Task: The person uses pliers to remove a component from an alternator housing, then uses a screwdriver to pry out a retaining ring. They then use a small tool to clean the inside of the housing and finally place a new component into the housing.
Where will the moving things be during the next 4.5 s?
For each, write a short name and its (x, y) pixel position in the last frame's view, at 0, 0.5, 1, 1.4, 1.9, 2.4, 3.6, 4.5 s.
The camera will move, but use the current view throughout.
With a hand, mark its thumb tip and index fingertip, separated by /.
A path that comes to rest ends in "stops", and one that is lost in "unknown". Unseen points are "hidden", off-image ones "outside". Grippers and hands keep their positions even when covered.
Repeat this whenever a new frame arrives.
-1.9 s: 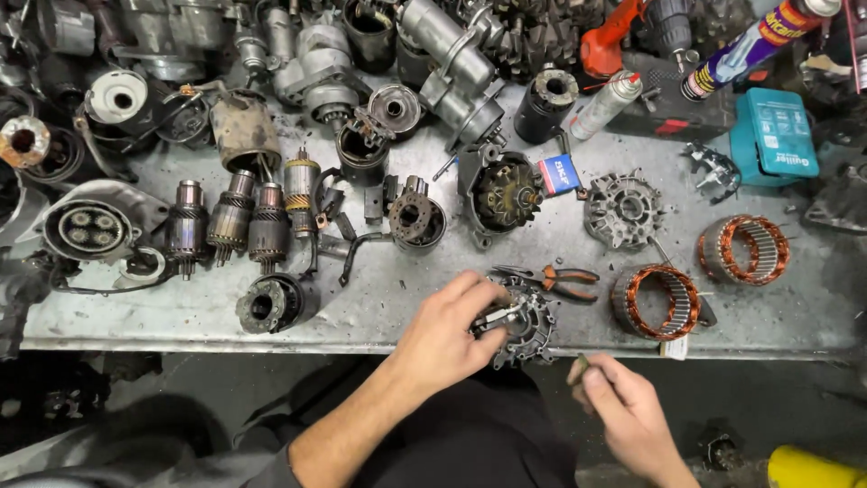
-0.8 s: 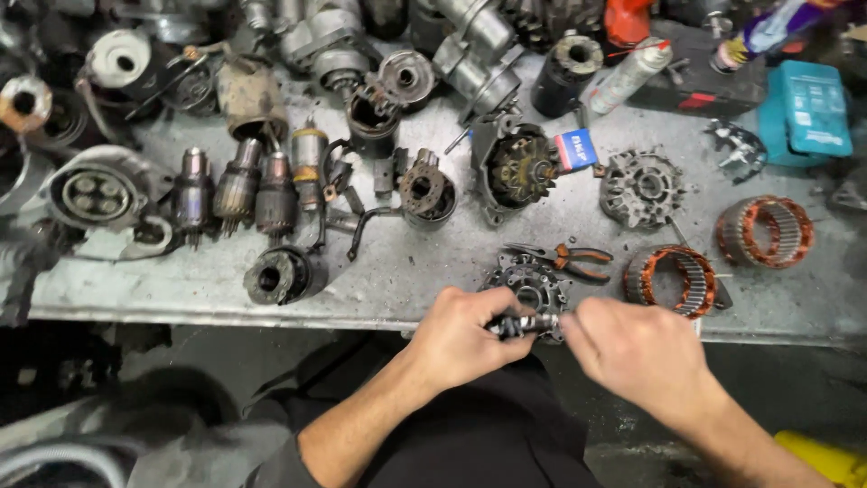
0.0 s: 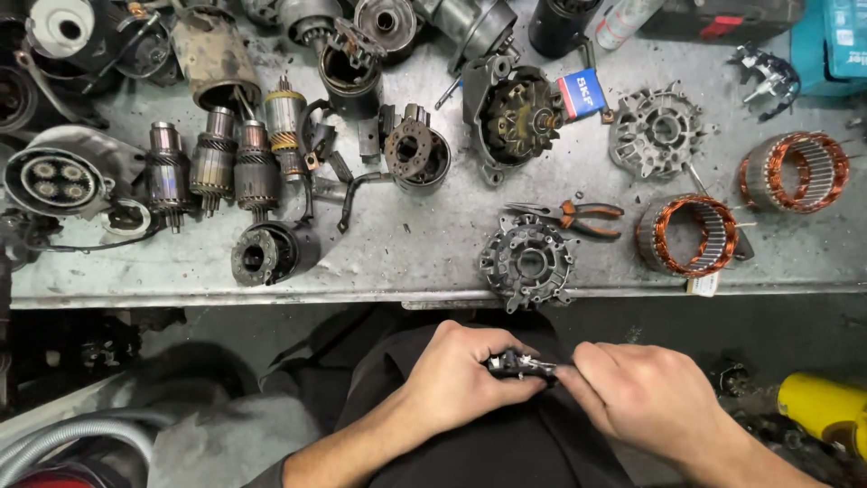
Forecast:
small yellow-handled file: (547, 365) (561, 336) (564, 374) (563, 377) (566, 356) (570, 345) (563, 366) (575, 374)
right hand: (561, 377)/(597, 376) (571, 351)/(614, 358) (567, 378)/(605, 385) (569, 385)/(609, 388) (570, 362)/(608, 363) (584, 356)/(624, 366) (571, 374)/(605, 371) (588, 382)/(615, 379)

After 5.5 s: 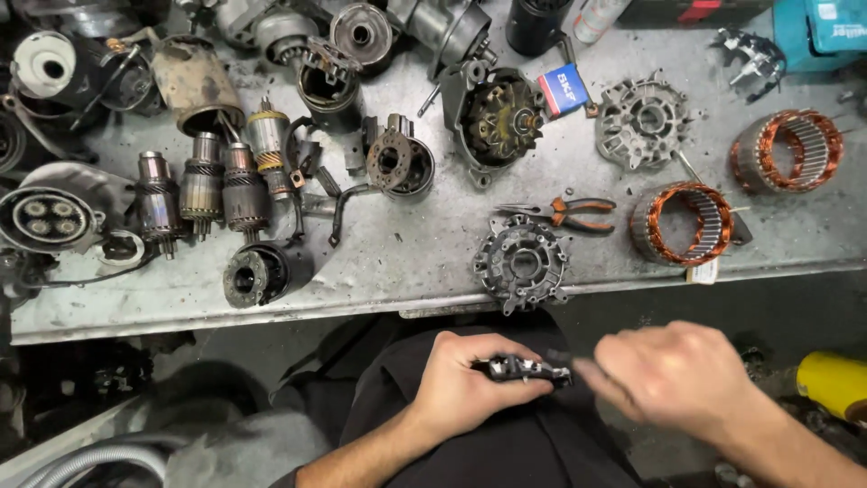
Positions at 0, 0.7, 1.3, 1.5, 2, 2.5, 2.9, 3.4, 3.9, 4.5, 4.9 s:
small yellow-handled file: (562, 357) (571, 371) (565, 343) (558, 349) (563, 361) (566, 338) (566, 342) (573, 366) stops
right hand: (578, 365)/(625, 372) (573, 373)/(616, 375) (578, 354)/(621, 358) (574, 357)/(617, 362) (569, 367)/(608, 366) (580, 351)/(614, 351) (580, 353)/(616, 354) (581, 371)/(621, 371) (585, 367)/(623, 363) (585, 370)/(620, 365) (580, 368)/(616, 364)

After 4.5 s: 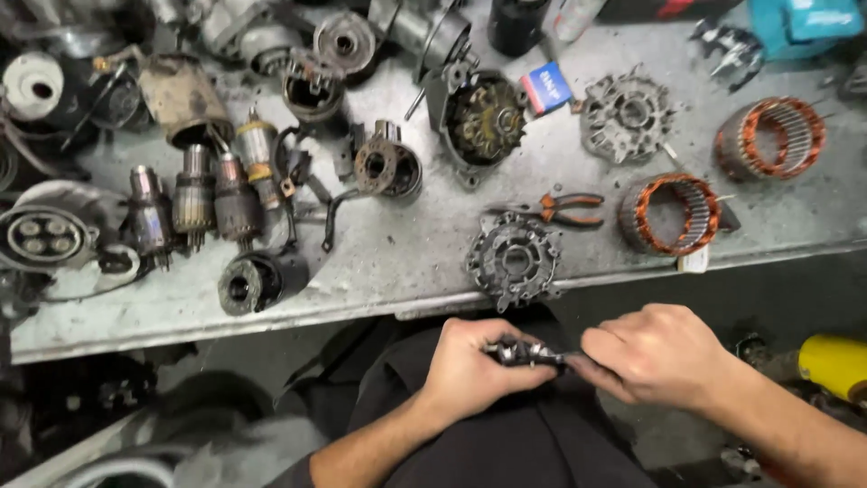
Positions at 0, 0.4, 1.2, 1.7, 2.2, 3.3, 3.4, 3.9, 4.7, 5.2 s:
silver and black rectifier plate: (522, 354) (520, 356) (511, 334) (477, 276) (476, 269) (475, 270) (474, 274) (472, 262) (475, 268) (470, 271)
small yellow-handled file: (564, 357) (560, 356) (549, 318) hidden hidden hidden hidden hidden hidden hidden
left hand: (545, 377)/(533, 353) (543, 370)/(529, 347) (534, 359)/(522, 336) (505, 276)/(479, 257) (490, 271)/(468, 257) (494, 276)/(468, 260) (493, 276)/(469, 258) (488, 266)/(470, 248) (490, 275)/(472, 260) (488, 274)/(468, 266)
right hand: (573, 362)/(606, 355) (569, 360)/(603, 354) (560, 323)/(594, 324) (548, 290)/(595, 301) (520, 270)/(571, 287) (502, 276)/(550, 289) (507, 278)/(553, 289) (500, 261)/(541, 270) (502, 271)/(534, 281) (501, 261)/(537, 276)

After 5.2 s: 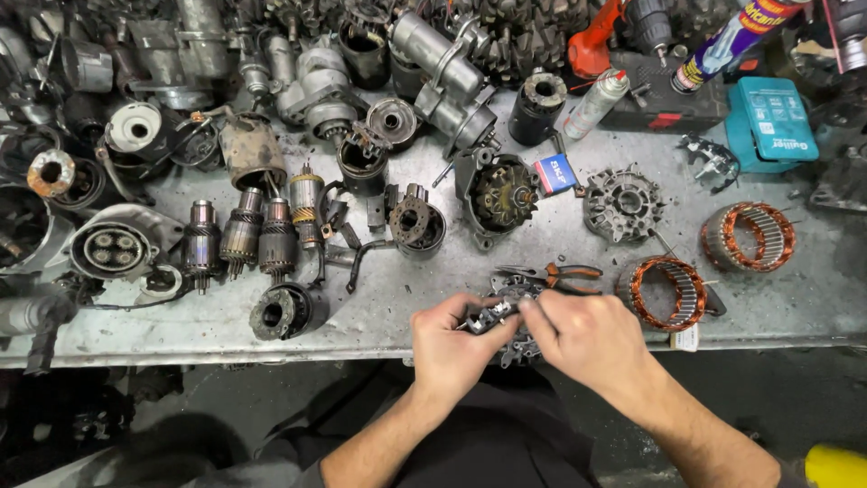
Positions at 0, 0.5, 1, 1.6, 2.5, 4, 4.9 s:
silver and black rectifier plate: (496, 313) (495, 317) (492, 318) (488, 319) (484, 321) (475, 335) (466, 325)
left hand: (512, 317)/(494, 309) (511, 319)/(494, 309) (510, 320)/(491, 312) (509, 320)/(492, 310) (505, 325)/(486, 316) (495, 338)/(478, 328) (486, 331)/(472, 318)
right hand: (524, 307)/(555, 324) (522, 321)/(548, 331) (525, 306)/(550, 322) (517, 322)/(546, 333) (514, 324)/(541, 336) (506, 336)/(531, 347) (589, 319)/(591, 319)

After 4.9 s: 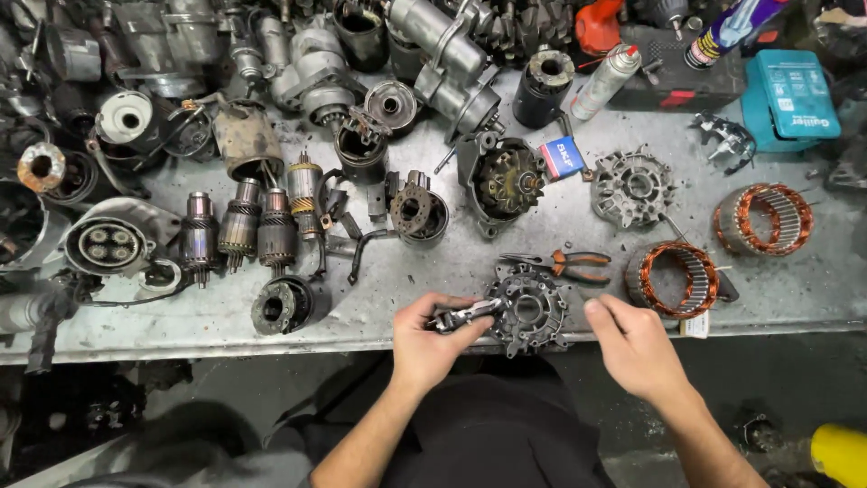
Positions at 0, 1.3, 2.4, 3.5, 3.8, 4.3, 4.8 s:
silver and black rectifier plate: (463, 314) (487, 318) (565, 310) (574, 315) (538, 285) (501, 278) (492, 278)
small yellow-handled file: hidden (589, 280) (595, 216) stops
dark grey round alternator housing: (527, 309) (527, 309) (527, 309) (508, 290) (515, 294) (508, 297) (504, 298)
left hand: (484, 320)/(469, 306) (503, 324)/(489, 315) (554, 348)/(569, 332) (478, 317)/(470, 282) (480, 322)/(475, 281) (476, 289)/(473, 283) (474, 297)/(466, 294)
right hand: (591, 306)/(592, 306) (582, 291)/(581, 273) (586, 319)/(573, 310) (602, 299)/(587, 290) (560, 271)/(546, 266) (510, 260)/(499, 246) (501, 269)/(493, 248)

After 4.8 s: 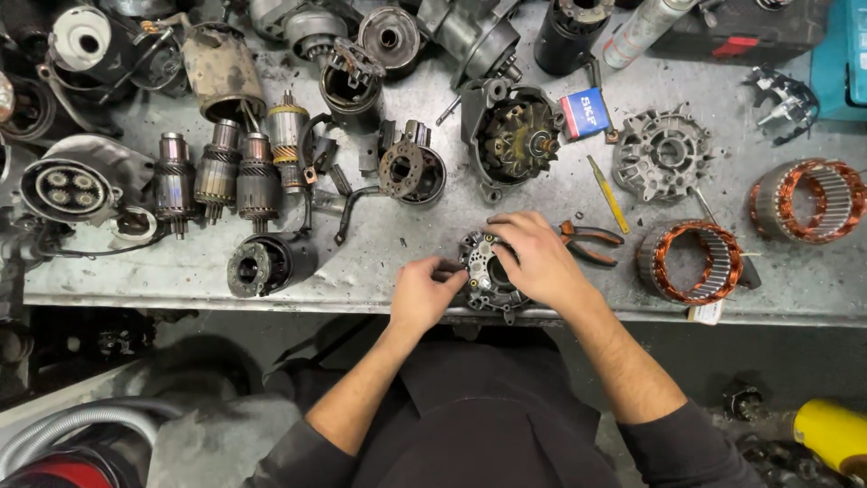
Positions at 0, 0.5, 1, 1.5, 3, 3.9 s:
silver and black rectifier plate: (484, 262) (488, 261) (504, 266) (502, 259) (510, 256) (497, 249)
dark grey round alternator housing: (499, 275) (500, 275) (508, 270) (508, 266) (504, 268) (499, 257)
left hand: (464, 276)/(457, 271) (464, 277)/(456, 270) (478, 278)/(471, 270) (476, 275)/(466, 269) (506, 248)/(477, 233) (462, 274)/(427, 267)
right hand: (495, 252)/(489, 228) (509, 267)/(508, 242) (534, 251)/(534, 236) (528, 258)/(531, 246) (537, 291)/(545, 273) (584, 291)/(579, 280)

